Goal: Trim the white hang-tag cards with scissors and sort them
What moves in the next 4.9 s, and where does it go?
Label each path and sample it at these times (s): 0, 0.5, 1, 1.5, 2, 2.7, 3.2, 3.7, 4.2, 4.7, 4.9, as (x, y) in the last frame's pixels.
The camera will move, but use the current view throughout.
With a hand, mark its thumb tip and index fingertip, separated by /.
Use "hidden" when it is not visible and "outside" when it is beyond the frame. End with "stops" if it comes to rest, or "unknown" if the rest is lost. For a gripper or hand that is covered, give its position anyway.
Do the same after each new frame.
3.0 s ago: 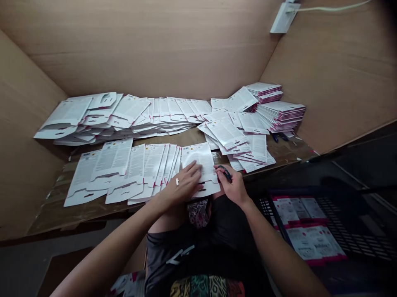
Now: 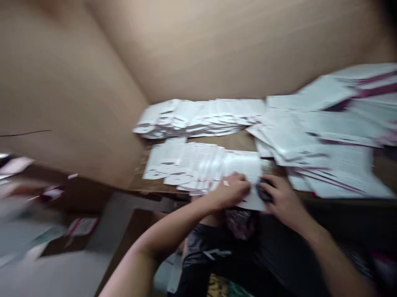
dark-handled scissors: (265, 191) (262, 195) (260, 199) (257, 192) (309, 156) (282, 192) (273, 188) (273, 188) (272, 176) (266, 190) (265, 190)
white hang-tag card: (243, 177) (243, 177) (243, 176) (242, 169) (272, 141) (299, 116) stops
white hang-tag card: hidden hidden hidden hidden hidden (209, 176) (239, 173) (240, 174) (243, 173) (243, 175) (244, 172)

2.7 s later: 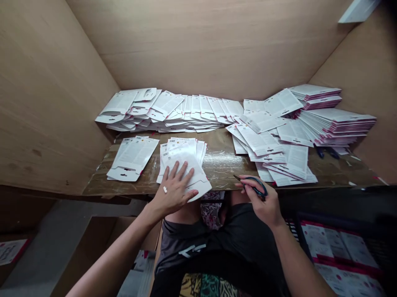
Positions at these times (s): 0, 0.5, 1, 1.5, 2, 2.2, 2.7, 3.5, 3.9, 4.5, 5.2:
dark-handled scissors: (254, 186) (246, 182) (247, 183) (246, 171) (241, 185) (239, 185) (235, 182) (291, 148) (302, 146) (246, 183) (242, 177)
white hang-tag card: (263, 121) (263, 121) (263, 121) (263, 121) (263, 121) (263, 121) (263, 121) (263, 121) (261, 116) (212, 167) (210, 167)
white hang-tag card: (188, 174) (217, 170) (218, 171) (221, 169) (222, 172) (222, 169) (223, 166) (296, 131) (309, 128) (307, 135) (307, 135)
left hand: (195, 190)/(193, 170) (219, 181)/(225, 171) (219, 180)/(225, 171) (224, 182)/(225, 185) (221, 203)/(218, 186) (221, 192)/(218, 183) (215, 196)/(220, 179) (227, 131)/(236, 129) (243, 126)/(242, 130) (216, 200)/(224, 195) (215, 179)/(218, 179)
right hand: (247, 187)/(241, 184) (242, 181)/(237, 181) (243, 181)/(237, 182) (242, 171)/(237, 170) (232, 195)/(233, 186) (231, 190)/(232, 186) (235, 189)/(229, 187) (290, 154)/(285, 151) (301, 150)/(295, 147) (241, 183)/(234, 183) (235, 176)/(229, 177)

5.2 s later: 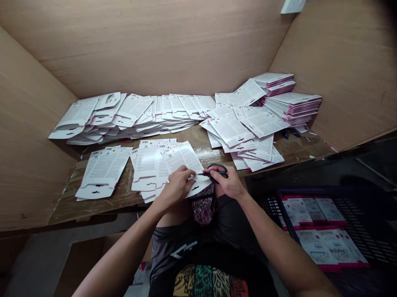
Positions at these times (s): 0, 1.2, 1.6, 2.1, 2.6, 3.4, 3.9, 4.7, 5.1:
dark-handled scissors: (215, 172) (211, 177) (217, 164) (227, 161) (220, 176) (219, 175) (217, 172) (205, 184) (203, 189)
white hang-tag card: (187, 167) (187, 168) (193, 165) (254, 115) stops
left hand: (193, 179)/(197, 177) (180, 195)/(191, 186) (192, 198)/(198, 187) (193, 200)/(193, 182) (196, 194)/(199, 181) (198, 190)/(192, 184) (200, 179)/(197, 182) (178, 200)/(183, 197) (191, 180)/(190, 183)
right hand: (208, 172)/(204, 174) (204, 179)/(205, 176) (213, 168)/(209, 166) (223, 159)/(220, 160) (215, 176)/(212, 177) (215, 175)/(212, 176) (212, 171)/(206, 168) (196, 195)/(200, 187) (196, 197)/(200, 190)

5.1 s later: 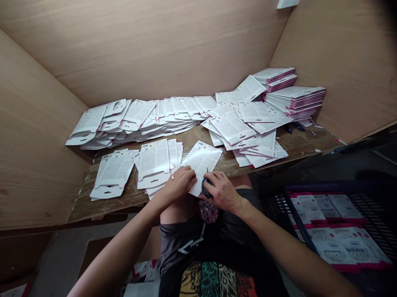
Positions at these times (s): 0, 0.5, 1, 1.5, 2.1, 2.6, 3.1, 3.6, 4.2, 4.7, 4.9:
dark-handled scissors: (207, 186) (204, 188) (204, 188) (203, 188) (202, 188) (217, 184) (222, 177) (257, 123) (224, 178) stops
white hang-tag card: (200, 167) (199, 167) (199, 167) (198, 166) (195, 168) (202, 166) (202, 167) (234, 122) (235, 114) stops
white hang-tag card: (153, 163) (153, 163) (153, 163) (153, 163) (153, 163) (153, 163) (153, 163) (144, 165) (194, 171) stops
left hand: (194, 179)/(193, 182) (186, 171)/(187, 173) (192, 176)/(193, 179) (189, 178)/(192, 178) (162, 167)/(162, 171) (196, 193)/(200, 177) (197, 190)/(206, 181) (153, 170)/(153, 162) (198, 184)/(198, 172) stops
right hand: (200, 195)/(203, 188) (195, 198)/(201, 189) (196, 196)/(201, 190) (197, 197)/(200, 190) (195, 198)/(199, 190) (211, 191)/(212, 187) (217, 178)/(216, 177) (250, 128)/(248, 127) (218, 178)/(216, 179) stops

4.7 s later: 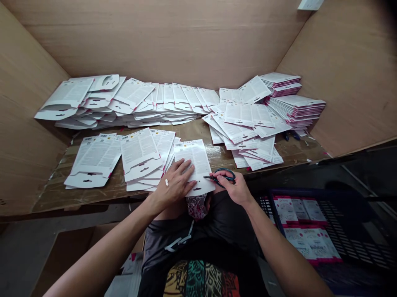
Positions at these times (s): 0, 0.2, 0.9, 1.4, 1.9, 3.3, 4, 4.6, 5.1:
dark-handled scissors: (222, 177) (222, 178) (222, 181) (226, 170) (213, 172) (220, 170) (240, 187) (214, 188) (215, 181)
white hang-tag card: (194, 167) (194, 167) (194, 167) (196, 167) (197, 167) (191, 227) (197, 146) (198, 169) (197, 163)
left hand: (194, 182)/(195, 169) (194, 181)/(195, 169) (194, 181)/(195, 169) (198, 180)/(200, 176) (196, 180)/(200, 182) (182, 221)/(186, 205) (201, 194)/(198, 173) (194, 199)/(196, 185) (195, 188)/(195, 186)
right hand: (217, 176)/(213, 177) (217, 177)/(213, 178) (219, 179)/(214, 180) (224, 173)/(217, 170) (210, 175)/(205, 168) (214, 171)/(209, 170) (229, 186)/(228, 181) (213, 192)/(207, 185) (215, 185)/(209, 184)

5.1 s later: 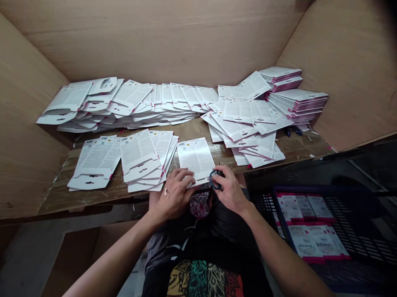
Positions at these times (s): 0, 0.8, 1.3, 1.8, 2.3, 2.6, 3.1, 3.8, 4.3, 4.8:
dark-handled scissors: (215, 179) (225, 180) (260, 121) (222, 168) (220, 167) (222, 167) (218, 157) (214, 177) (208, 179) (251, 127)
white hang-tag card: (196, 162) (194, 165) (229, 116) (231, 89) stops
white hang-tag card: (139, 153) (139, 153) (126, 160) (194, 164) (194, 163) (195, 163) (195, 164) (196, 163) (194, 164) (231, 117)
white hang-tag card: hidden hidden hidden (155, 153) (155, 153) (155, 153) (155, 153) (155, 153) (155, 153) (166, 153)
left hand: (195, 187)/(195, 184) (188, 193)/(200, 180) (146, 167)/(144, 157) (194, 182)/(197, 168) (195, 181)/(198, 168) (195, 181)/(198, 168) (202, 171)/(203, 172) (198, 193)/(192, 181) (191, 190)/(200, 177) (171, 167)/(169, 155)
right hand: (215, 183)/(209, 182) (217, 178)/(219, 178) (253, 125)/(254, 121) (216, 167)/(217, 169) (215, 168)/(215, 169) (217, 165)/(218, 167) (215, 157)/(211, 159) (207, 184)/(210, 178) (206, 183)/(204, 179) (245, 135)/(243, 131)

